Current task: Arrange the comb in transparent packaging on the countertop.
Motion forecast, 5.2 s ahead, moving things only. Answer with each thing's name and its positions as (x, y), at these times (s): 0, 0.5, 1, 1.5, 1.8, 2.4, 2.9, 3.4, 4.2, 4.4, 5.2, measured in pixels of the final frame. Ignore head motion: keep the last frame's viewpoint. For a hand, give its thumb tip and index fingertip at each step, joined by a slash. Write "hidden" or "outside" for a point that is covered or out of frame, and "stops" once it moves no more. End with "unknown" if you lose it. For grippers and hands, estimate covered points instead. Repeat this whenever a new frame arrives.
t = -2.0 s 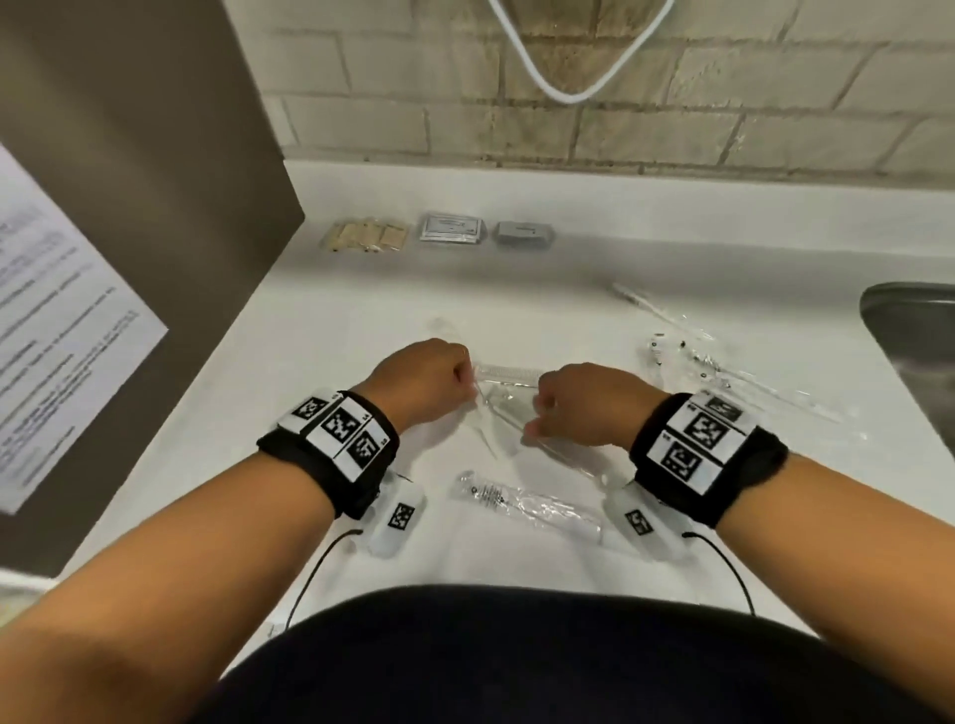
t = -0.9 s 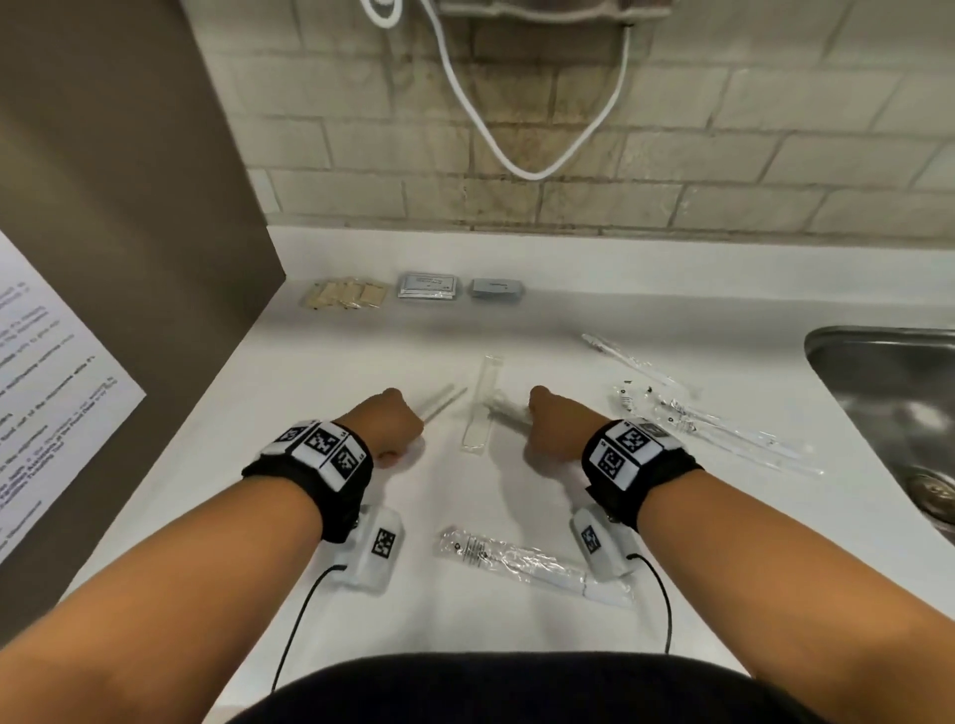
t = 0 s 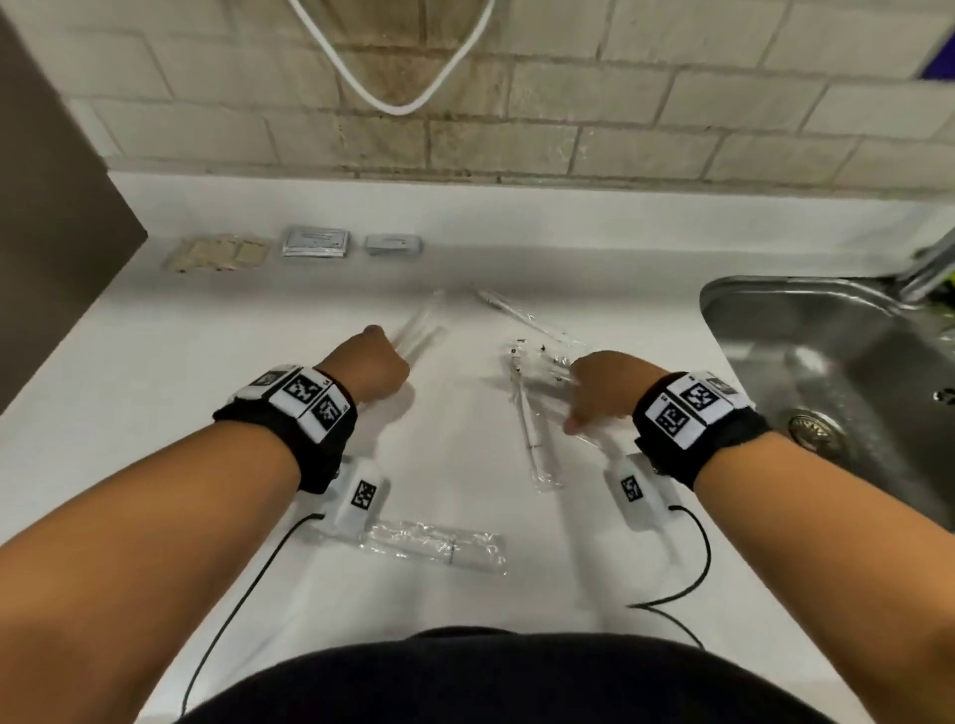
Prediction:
white comb in clear wrapper: (415, 324) (500, 305) (436, 245) (446, 254) (441, 256) hidden hidden hidden (447, 264) stops
white comb in clear wrapper: hidden hidden hidden (462, 286) (460, 284) (449, 279) (447, 280) (448, 280) (466, 279) (466, 279) (466, 266)
left hand: (391, 374)/(381, 361) (484, 289)/(483, 313) (443, 264)/(434, 272) (452, 269)/(440, 271) (444, 288)/(445, 259) (446, 302)/(439, 261) (452, 305)/(447, 264) (457, 305)/(452, 265) (468, 300)/(466, 275) (470, 288)/(464, 256) (470, 300)/(477, 282)
right hand: (566, 424)/(585, 400) (562, 356)/(579, 371) (493, 298)/(501, 304) (487, 274)/(500, 287) (495, 262)/(514, 260) (459, 294)/(461, 251) (466, 298)/(463, 261) (464, 299)/(462, 262) (509, 283)/(533, 259) (556, 276)/(562, 276) (502, 299)/(487, 275)

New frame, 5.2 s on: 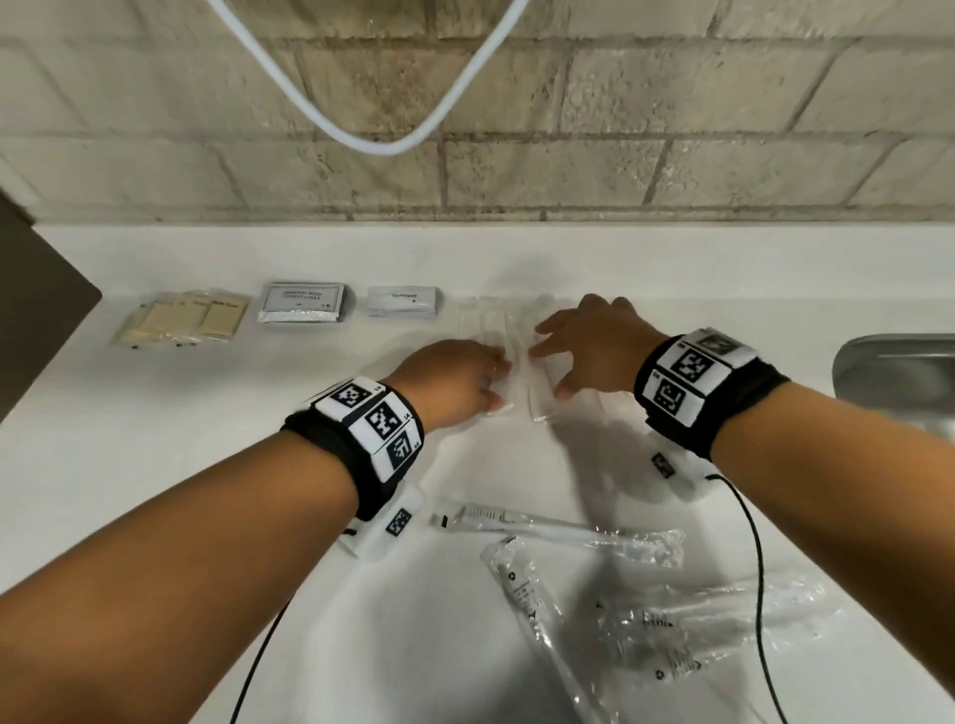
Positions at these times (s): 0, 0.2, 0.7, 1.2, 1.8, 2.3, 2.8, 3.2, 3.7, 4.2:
white comb in clear wrapper: (583, 362) (583, 362) (583, 362) (611, 327) (555, 358) stops
white comb in clear wrapper: hidden hidden (609, 392) (630, 365) hidden hidden (586, 360) stops
left hand: (502, 396)/(512, 362) (503, 398)/(514, 365) (507, 392)/(516, 364) (535, 399)/(547, 375) (530, 397)/(544, 377) (530, 395)/(543, 377) (545, 400)/(563, 382) (542, 397)/(560, 372) (518, 383)/(549, 366) (467, 374)/(502, 366)
right hand: (547, 388)/(526, 346) (529, 391)/(522, 340) (558, 326)/(578, 300) (626, 353)/(652, 369) (557, 376)/(561, 331) (554, 359)/(551, 318) (594, 382)/(585, 339) (590, 383)/(579, 345) stops

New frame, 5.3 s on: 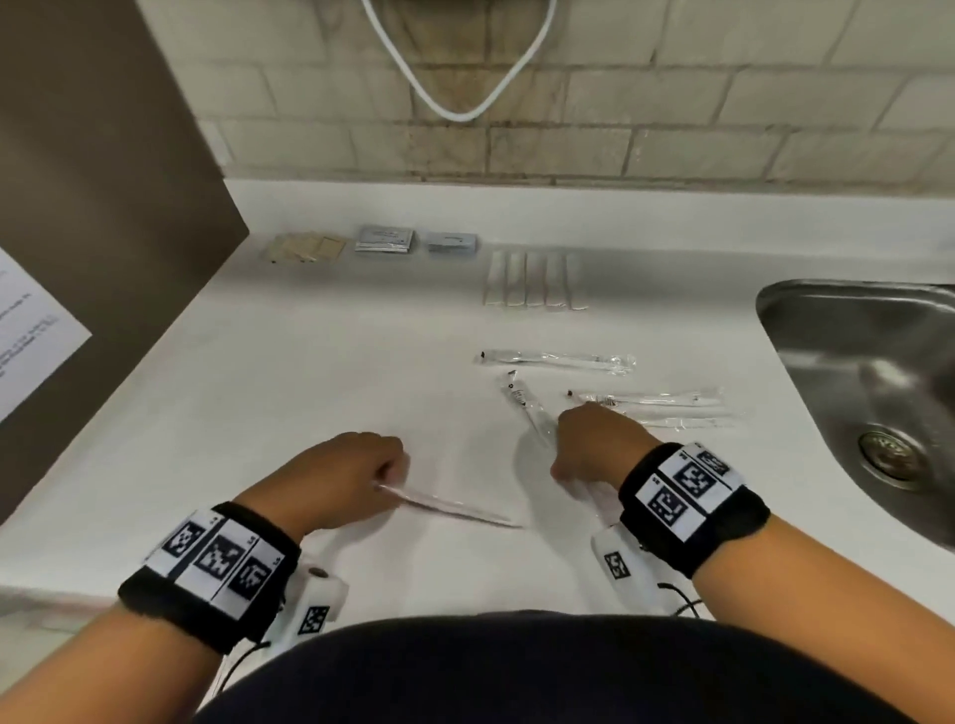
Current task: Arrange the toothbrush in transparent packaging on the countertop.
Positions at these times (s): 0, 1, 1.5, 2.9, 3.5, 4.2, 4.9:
toothbrush in clear wrapper: (555, 360) (557, 361) (569, 354) (624, 331) (625, 300) (617, 291) (610, 276)
toothbrush in clear wrapper: (537, 418) (655, 351) (659, 388) (695, 279) (692, 287) (676, 282) (640, 263)
toothbrush in clear wrapper: (645, 399) (645, 399) (662, 398) (699, 280) (703, 276) (671, 284) (640, 255)
toothbrush in clear wrapper: (664, 422) (664, 422) (667, 406) (709, 272) (716, 269) (676, 270) (639, 241)
left hand: (391, 494)/(386, 489) (516, 358)/(505, 323) (541, 358)/(535, 350) (662, 328)/(636, 316) (627, 311)/(613, 312) (620, 318)/(615, 302) (608, 305)/(609, 291)
right hand: (572, 478)/(568, 458) (654, 397)/(678, 389) (709, 415)/(711, 409) (682, 305)/(687, 315) (688, 308)/(695, 306) (671, 319)/(676, 312) (635, 277)/(652, 282)

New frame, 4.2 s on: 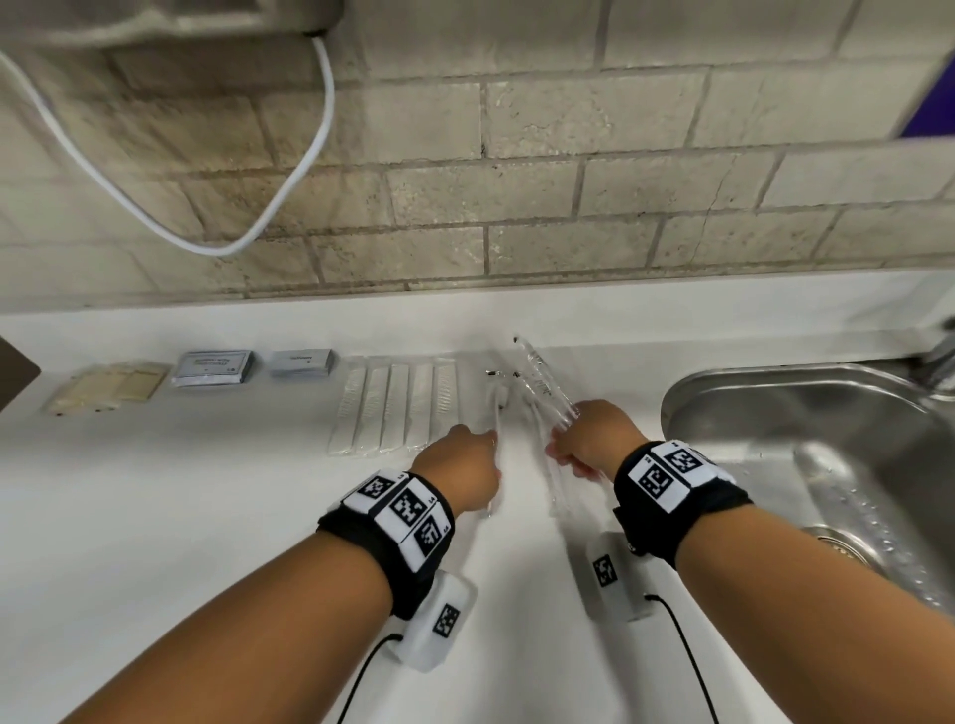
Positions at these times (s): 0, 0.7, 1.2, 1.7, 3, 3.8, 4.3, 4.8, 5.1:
toothbrush in clear wrapper: (491, 421) (484, 396) (487, 390) (491, 382) stops
toothbrush in clear wrapper: (543, 430) (502, 398) (514, 382) stops
toothbrush in clear wrapper: (552, 411) (518, 367) (560, 376) (567, 391) (534, 384) (541, 395) stops
toothbrush in clear wrapper: (557, 391) (516, 350) (577, 353) (582, 356) (556, 357) (593, 364) (606, 409) (596, 414) (578, 393)
left hand: (490, 466)/(491, 434) (479, 443)/(488, 414) (492, 424)/(491, 393) (501, 425)/(501, 399) (515, 411)/(519, 391) (543, 431)/(551, 422) (544, 432)/(544, 422) (550, 437)/(550, 414) (558, 457)/(556, 422)
right hand: (557, 454)/(561, 447) (517, 393)/(535, 401) (560, 379)/(562, 384) (548, 393)/(570, 402) (533, 386)/(552, 402) (576, 383)/(583, 385) (589, 379)/(615, 417) (594, 408)/(594, 370) (572, 469)/(549, 407)

